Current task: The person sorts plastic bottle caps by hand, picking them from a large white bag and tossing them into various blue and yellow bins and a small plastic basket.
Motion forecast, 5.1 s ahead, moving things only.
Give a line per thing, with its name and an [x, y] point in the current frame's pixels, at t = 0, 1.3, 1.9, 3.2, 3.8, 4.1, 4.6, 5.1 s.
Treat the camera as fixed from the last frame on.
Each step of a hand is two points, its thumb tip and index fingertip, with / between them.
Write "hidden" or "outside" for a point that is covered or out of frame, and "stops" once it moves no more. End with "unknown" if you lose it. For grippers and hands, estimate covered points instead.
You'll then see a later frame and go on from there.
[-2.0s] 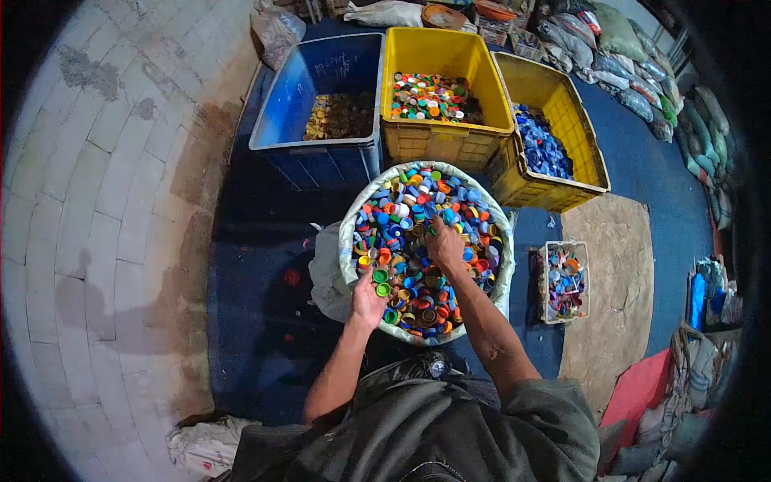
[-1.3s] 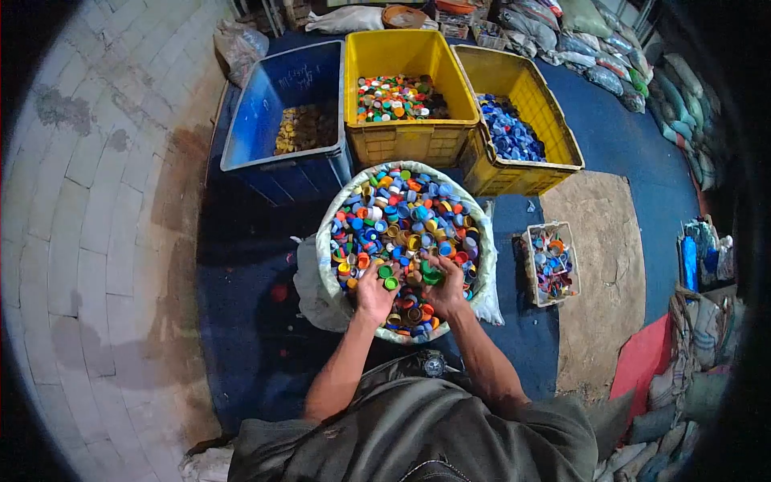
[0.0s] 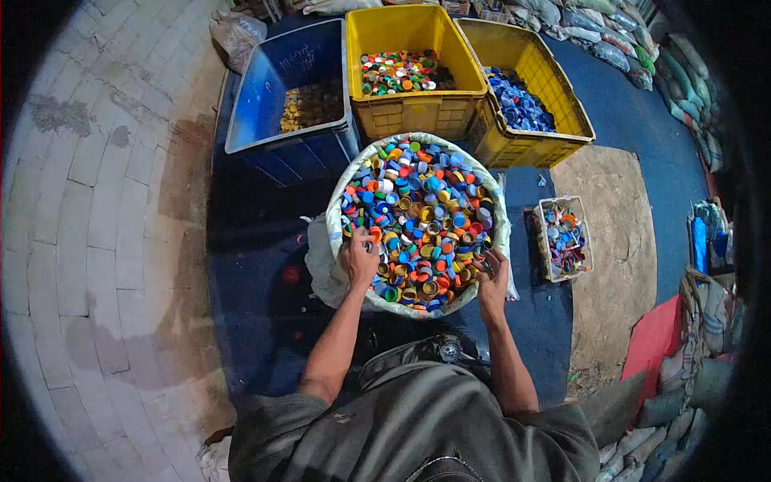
bunch of orange caps: [369, 246] [341, 303] [409, 279] [398, 113] hidden hidden hidden hidden
bunch of orange caps: hidden hidden [480, 267] [434, 109] hidden hidden hidden hidden
bunch of light blue caps: hidden hidden hidden hidden hidden [377, 217] [390, 202] [387, 202]
left hand: [376, 246]/[362, 229] [334, 288]/[340, 287] [421, 285]/[414, 273] [360, 92]/[404, 99] [359, 196]/[363, 197] [388, 215]/[375, 206] [400, 205]/[389, 187] [393, 205]/[385, 188]
right hand: [482, 273]/[493, 250] [378, 236]/[376, 212] [491, 263]/[483, 250] [457, 121]/[446, 117] [489, 227]/[482, 222] [493, 255]/[490, 247] [489, 268]/[489, 260] [478, 265]/[478, 256]

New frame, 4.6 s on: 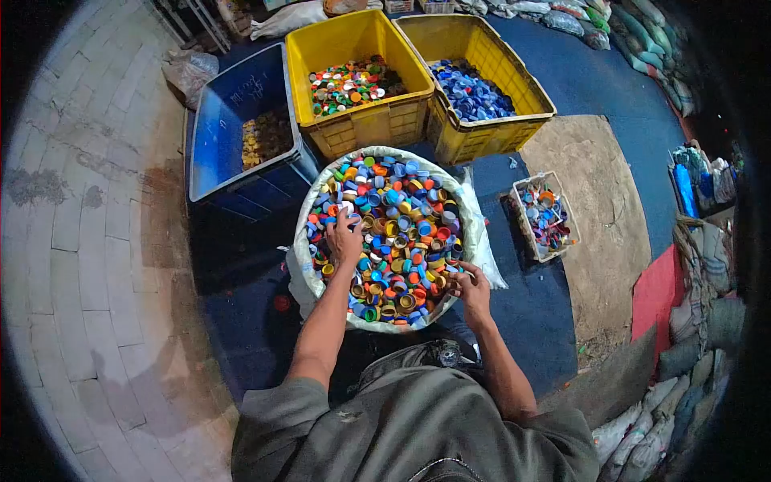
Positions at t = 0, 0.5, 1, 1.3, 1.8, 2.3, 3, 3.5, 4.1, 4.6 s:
bunch of light blue caps: [352, 224] [349, 225] [355, 237] [354, 269] [365, 250] [387, 170] [375, 184] [363, 245] [390, 264] [441, 211]
bunch of light blue caps: hidden hidden hidden hidden [456, 187] [463, 249] [461, 241] [424, 172] [454, 191] [482, 210]
left hand: [362, 224]/[348, 209] [355, 226]/[345, 210] [341, 236]/[345, 229] [339, 249]/[349, 246] [367, 227]/[365, 226] [401, 181]/[390, 159] [384, 164]/[385, 155] [348, 227]/[363, 222] [373, 249]/[389, 244] [420, 185]/[439, 194]
right hand: [460, 273]/[460, 264] [448, 272]/[448, 262] [438, 221]/[444, 208] [442, 185]/[451, 169] [453, 187]/[462, 175] [472, 246]/[461, 231] [469, 223]/[459, 225] [415, 173]/[434, 153] [430, 169]/[429, 169] [487, 207]/[479, 203]

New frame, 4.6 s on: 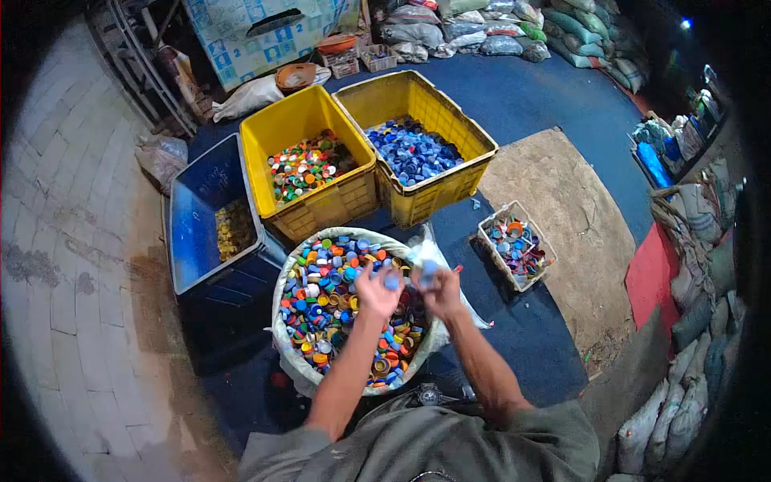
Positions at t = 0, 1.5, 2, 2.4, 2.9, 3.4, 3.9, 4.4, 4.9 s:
bunch of gold caps: hidden hidden hidden [328, 314] [333, 355] [340, 326] [346, 299] [333, 315] [328, 357]
bunch of gold caps: hidden hidden hidden hidden hidden [400, 294] [425, 329] [401, 324] [383, 325]
left hand: [367, 262]/[388, 265] [365, 287]/[356, 267] [364, 287]/[358, 274] [326, 311]/[326, 305] [324, 341]/[331, 345] [344, 313]/[340, 311] [355, 301]/[344, 292] [330, 310]/[332, 310] [316, 350]/[328, 343]
right hand: [432, 268]/[424, 267] [442, 329]/[445, 318] [433, 333]/[437, 321] [401, 311]/[407, 297] [373, 294]/[388, 274] [395, 296]/[406, 283] [432, 321]/[424, 315] [397, 318]/[401, 320] [370, 305]/[382, 304]

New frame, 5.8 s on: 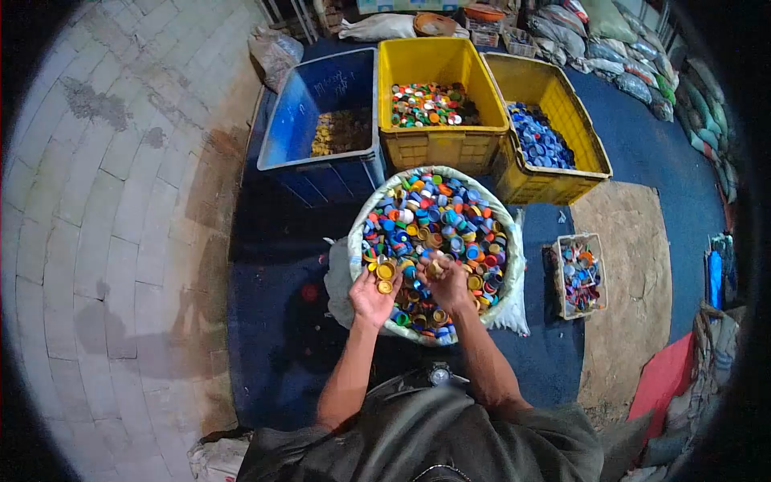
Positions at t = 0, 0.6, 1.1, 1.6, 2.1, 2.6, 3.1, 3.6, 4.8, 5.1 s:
yellow bottle cap: hidden hidden [365, 262] [369, 261] [375, 269] [383, 279] [393, 291] [381, 292] [405, 299] [397, 303]
left hand: [364, 269]/[385, 261] [283, 158]/[315, 173] [365, 261]/[362, 262] [372, 268]/[368, 252] [380, 266]/[376, 259] [385, 266]/[393, 265] [396, 273]/[405, 276] [390, 274]/[392, 276] [411, 279]/[418, 283] [412, 285]/[412, 287]
right hand: [442, 259]/[431, 255] [363, 166]/[362, 165] [364, 318]/[373, 310] [380, 325]/[389, 315] [390, 327]/[400, 316] [470, 310]/[477, 303] [471, 302]/[480, 290] [474, 304]/[487, 289] [479, 299]/[499, 299] [479, 298]/[500, 298]

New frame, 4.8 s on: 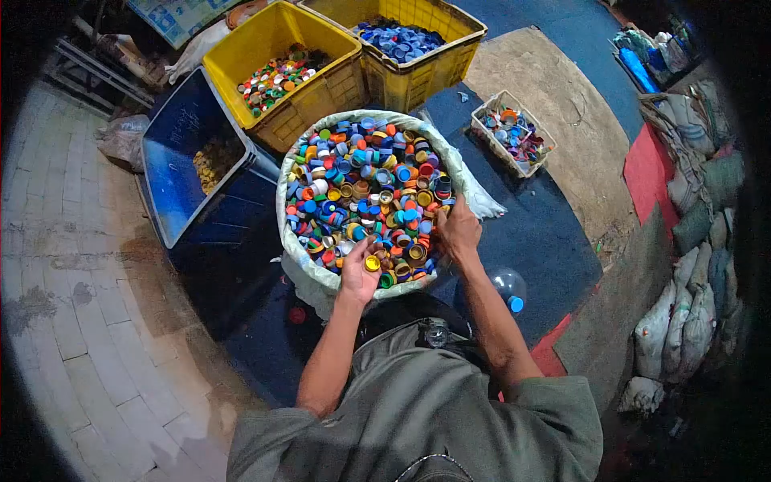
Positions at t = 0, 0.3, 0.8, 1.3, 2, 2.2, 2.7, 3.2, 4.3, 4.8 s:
bunch of yellow and amber caps: hidden hidden [463, 251] [462, 266] [475, 267] [473, 266] [479, 266] [478, 267] [469, 269] [460, 262]
left hand: [363, 240]/[373, 238] [369, 244]/[370, 246] [350, 242]/[342, 230] [364, 233]/[359, 217] [416, 226]/[413, 212] [417, 234]/[416, 220] [435, 248]/[447, 233] [430, 249]/[450, 232] [443, 258]/[443, 230] [424, 234]/[420, 217]
right hand: [441, 211]/[459, 198] [440, 210]/[459, 197] [474, 234]/[459, 228] [475, 248]/[455, 245] [490, 260]/[475, 249] [489, 258]/[476, 248] [494, 259]/[480, 248] [491, 260]/[480, 249] [479, 259]/[470, 250] [446, 256]/[452, 247]

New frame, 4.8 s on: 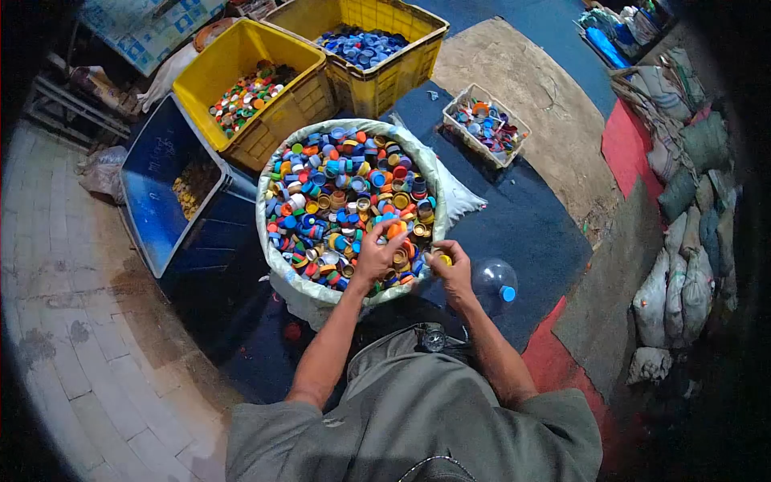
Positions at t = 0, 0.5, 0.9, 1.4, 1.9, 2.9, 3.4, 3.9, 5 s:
yellow bottle cap: hidden [358, 261] [342, 260] [331, 261] [329, 252] hidden hidden hidden hidden
bunch of yellow and amber caps: [443, 259] [375, 231] [389, 229] [387, 234] [358, 234] hidden hidden hidden hidden
orange bottle cap: [395, 231] [364, 243] [347, 241] hidden hidden hidden hidden hidden hidden
left hand: [403, 236]/[398, 219] [351, 229]/[369, 228] [340, 237]/[351, 233] [325, 239]/[335, 235] [301, 237]/[322, 228] [293, 267]/[291, 267] [336, 258]/[322, 251] [309, 255]/[290, 254] [268, 278]/[283, 283]
right hand: [428, 256]/[433, 245] [373, 243]/[378, 218] [392, 222]/[383, 220] [398, 241]/[380, 218] [374, 241]/[349, 221] [385, 244]/[383, 234] [403, 267]/[403, 260] [436, 252]/[444, 241] [452, 215]/[443, 228]

